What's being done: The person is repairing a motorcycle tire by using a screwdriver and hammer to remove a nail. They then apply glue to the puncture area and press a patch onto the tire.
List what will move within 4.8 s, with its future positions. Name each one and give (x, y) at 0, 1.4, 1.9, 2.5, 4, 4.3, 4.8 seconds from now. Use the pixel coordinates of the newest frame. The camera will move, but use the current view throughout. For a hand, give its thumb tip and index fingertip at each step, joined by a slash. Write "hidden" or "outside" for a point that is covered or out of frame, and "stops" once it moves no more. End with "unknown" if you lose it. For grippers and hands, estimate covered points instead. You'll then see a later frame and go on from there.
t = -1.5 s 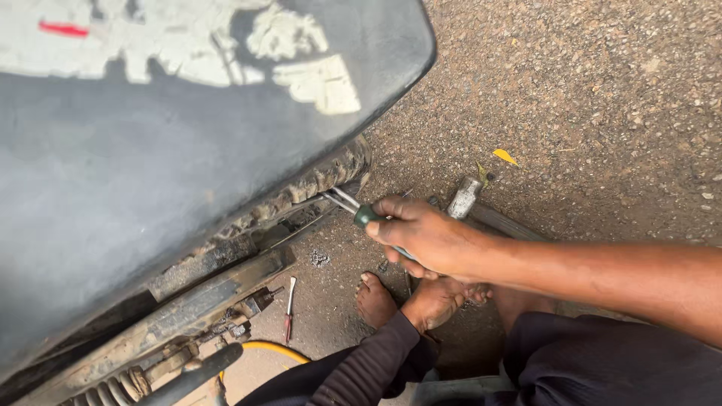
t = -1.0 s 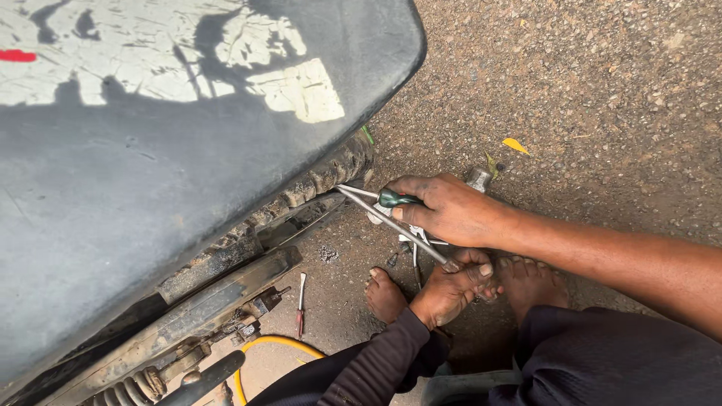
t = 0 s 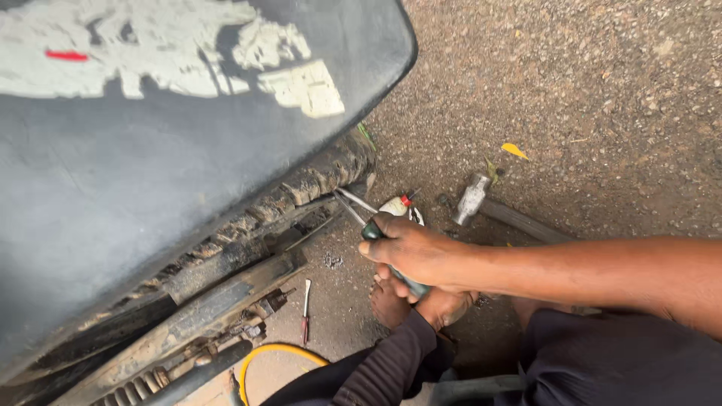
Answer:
green-handled screwdriver: (376, 237) hidden (396, 198) (393, 192) (396, 191) (393, 194) (382, 177)
long metal tire lever: (363, 204) (405, 231) (404, 232) (444, 233) (421, 238) (415, 243) (406, 230)
left hand: (478, 267)/(486, 260) (479, 266)/(483, 265) (475, 261)/(478, 258) (514, 250)/(523, 245) (498, 257)/(499, 261) (490, 272)/(490, 275) (488, 263)/(489, 261)
right hand: (366, 245)/(373, 239) (399, 194)/(403, 188) (407, 215)/(403, 188) (390, 206)/(392, 190) (396, 201)/(399, 188) (397, 203)/(410, 194) (398, 197)/(410, 167)

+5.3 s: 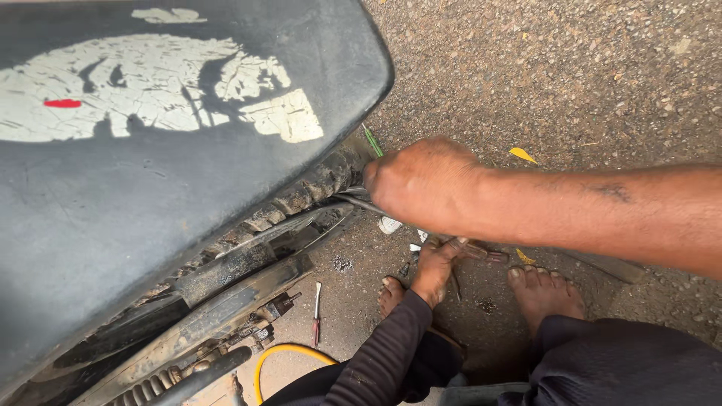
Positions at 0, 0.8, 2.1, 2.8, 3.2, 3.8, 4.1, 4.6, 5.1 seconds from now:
green-handled screwdriver: (384, 192) (386, 210) (369, 166) (371, 166) (372, 165) (378, 180) (392, 204) (382, 218) (372, 233)
long metal tire lever: (370, 208) (416, 228) stops
left hand: (463, 237)/(458, 227) (361, 194)/(348, 212) (351, 178)/(340, 188) (356, 219)/(299, 201) (371, 220)/(329, 203) (367, 248)/(334, 208) (340, 220)/(296, 191) (339, 174)/(336, 181) (371, 173)/(362, 173)
right hand: (400, 195)/(396, 179) (417, 214)/(415, 208) (378, 186)/(386, 149) (381, 184)/(392, 151) (384, 177)/(397, 146) (386, 198)/(406, 170) (402, 223)/(401, 198) (373, 218)/(374, 200) (361, 257)/(370, 249)

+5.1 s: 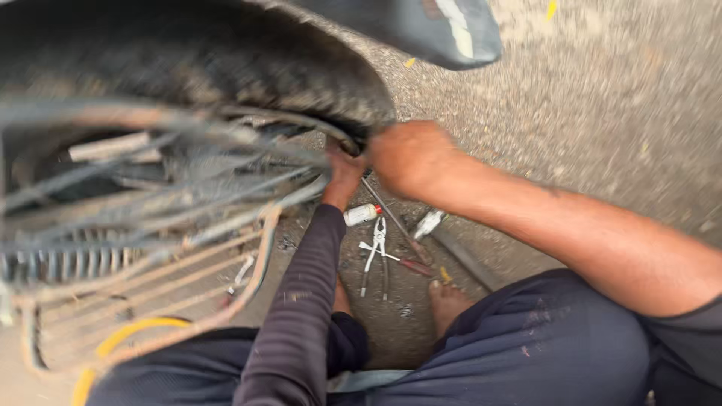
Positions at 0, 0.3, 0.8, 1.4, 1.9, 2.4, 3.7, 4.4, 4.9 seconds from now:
green-handled screwdriver: (392, 164) (379, 173) (390, 168) (370, 135) (405, 89) (428, 73) (423, 127) (404, 139) (413, 126)
left hand: (370, 148)/(357, 149) (391, 156)/(364, 135) (404, 131)/(376, 112) (371, 129)/(346, 108) (354, 149)/(344, 144) (346, 150)/(343, 156) (366, 135)/(355, 134) (370, 127)/(355, 133) (365, 132)/(359, 134)
right hand: (392, 168)/(397, 168) (398, 181)/(411, 159) (398, 173)/(413, 154) (390, 152)/(380, 118) (377, 152)/(391, 143) (414, 128)/(411, 116) (420, 157)/(409, 144) (392, 163)/(387, 159) (402, 152)/(402, 150)

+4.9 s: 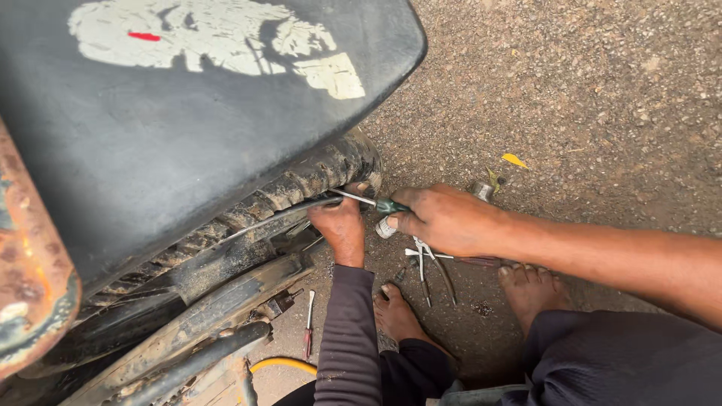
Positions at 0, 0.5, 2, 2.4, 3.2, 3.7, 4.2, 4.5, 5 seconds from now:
green-handled screwdriver: (386, 206) (381, 195) (387, 162) (467, 276) (377, 287) stops
long metal tire lever: (396, 220) (396, 220) (396, 220) (406, 220) (413, 223) (446, 236) (431, 221) (439, 198) (438, 195)
left hand: (359, 182)/(354, 187) (350, 180)/(342, 186) (415, 161)/(421, 139) (489, 281)/(497, 263) (349, 210)/(299, 200) (385, 200)/(398, 197) (357, 192)/(379, 180) (348, 183)/(377, 179) (361, 175)/(388, 195)
right hand: (390, 225)/(395, 210) (373, 209)/(379, 186) (455, 130)/(447, 137) (451, 234)/(444, 224) (451, 250)/(452, 252) (490, 256)/(475, 259) (515, 259)/(491, 216) (506, 217)/(493, 187) (477, 203)/(512, 188)

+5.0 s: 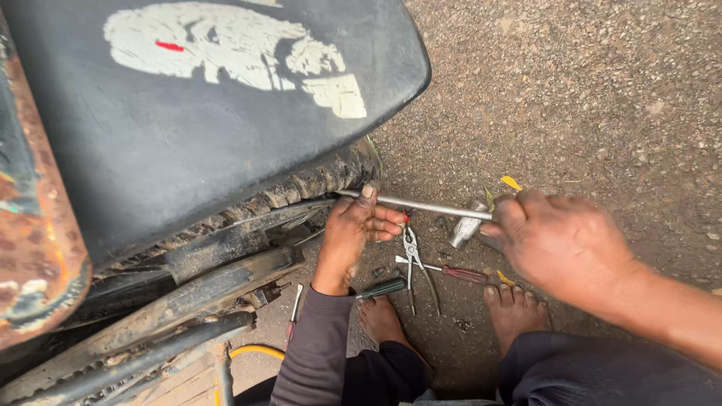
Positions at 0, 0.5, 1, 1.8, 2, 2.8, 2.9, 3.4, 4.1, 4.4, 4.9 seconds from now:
long metal tire lever: (440, 209) (428, 163) (468, 121) (536, 212) (491, 236) (310, 176) (321, 170) (383, 168) (433, 217) (424, 151) (445, 195)
left hand: (366, 182)/(391, 203) (369, 174)/(389, 191) (299, 231)/(292, 227) (306, 198)/(295, 195) (310, 195)/(305, 201) (308, 174)/(288, 169) (310, 171)/(293, 166) (324, 200)/(311, 194) (357, 194)/(350, 193) (351, 186)/(337, 203) (363, 190)/(351, 194)
right hand: (476, 221)/(511, 210) (482, 159)/(508, 121) (474, 119)/(518, 70) (605, 211)/(632, 184) (587, 238)/(601, 203) (407, 105)/(465, 28) (404, 96)/(460, 14) (454, 113)/(524, 49) (482, 237)/(511, 227) (453, 146)/(495, 117) (484, 195)/(517, 186)

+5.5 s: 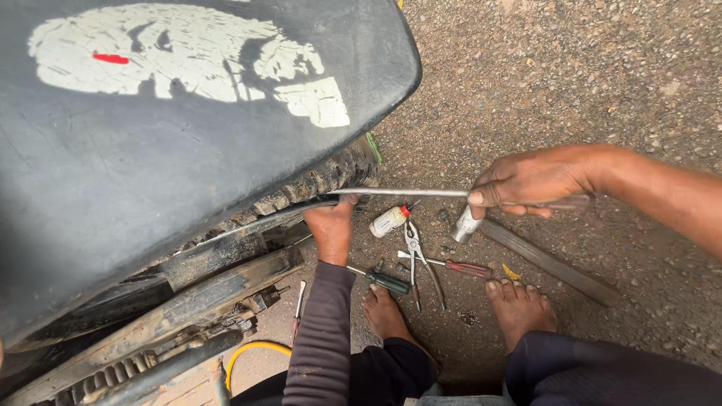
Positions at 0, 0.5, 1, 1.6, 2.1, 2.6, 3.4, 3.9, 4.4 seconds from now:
green-handled screwdriver: (378, 279) (378, 279) (378, 279) (378, 279) (378, 279) (378, 279) (378, 279) (378, 279) (441, 218)
long metal tire lever: (451, 194) (403, 234) (425, 196) (423, 189) (404, 213) (504, 165) (491, 278) stops
left hand: (355, 186)/(346, 193) (357, 175)/(350, 189) (355, 182)/(354, 178) (359, 183)/(352, 190) (360, 186)/(355, 185) (349, 183)/(310, 161) (334, 215)/(326, 197) (383, 225)/(380, 216) (366, 210)/(345, 198)
right hand: (471, 201)/(488, 224) (432, 252)/(445, 290) (471, 219)/(486, 233) (459, 204)/(484, 222) (432, 234)/(447, 258) (540, 184)/(562, 172) (339, 366)/(341, 332) (376, 341)/(387, 329) (426, 275)/(443, 241)

